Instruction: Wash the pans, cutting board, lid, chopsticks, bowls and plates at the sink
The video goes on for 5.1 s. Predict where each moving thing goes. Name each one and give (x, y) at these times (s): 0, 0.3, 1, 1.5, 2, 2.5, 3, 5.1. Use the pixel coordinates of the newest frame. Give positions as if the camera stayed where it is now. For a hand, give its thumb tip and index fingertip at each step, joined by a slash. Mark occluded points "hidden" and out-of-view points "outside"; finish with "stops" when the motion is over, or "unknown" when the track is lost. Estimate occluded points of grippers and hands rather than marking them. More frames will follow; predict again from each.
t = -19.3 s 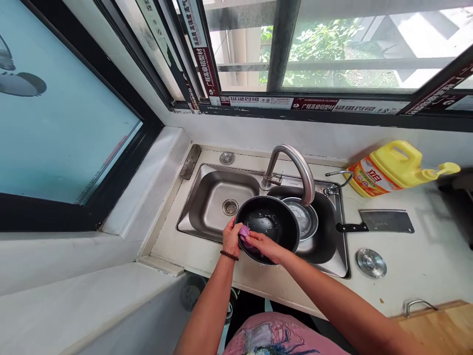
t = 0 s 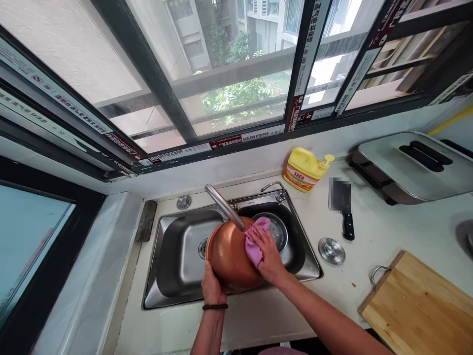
black pot with copper-colored exterior: (236, 254) (241, 258) (234, 256) (236, 259) (254, 257) (257, 262) (254, 255) (267, 261)
purple dishcloth: (256, 242) (247, 234) (258, 256) (265, 237) (258, 240) (276, 226) (287, 257) (249, 255)
left hand: (209, 259)/(216, 258) (211, 259)/(216, 257) (223, 274)/(225, 263) (202, 267)/(211, 263) (236, 254)/(237, 269) (225, 256)/(232, 257) (259, 274)/(249, 279) (253, 278)/(243, 261)
right hand: (254, 252)/(246, 232) (243, 236)/(236, 228) (252, 260)/(253, 238) (258, 232)/(254, 224) (254, 246)/(248, 233) (268, 222)/(259, 222) (279, 243)/(271, 255) (251, 255)/(247, 255)

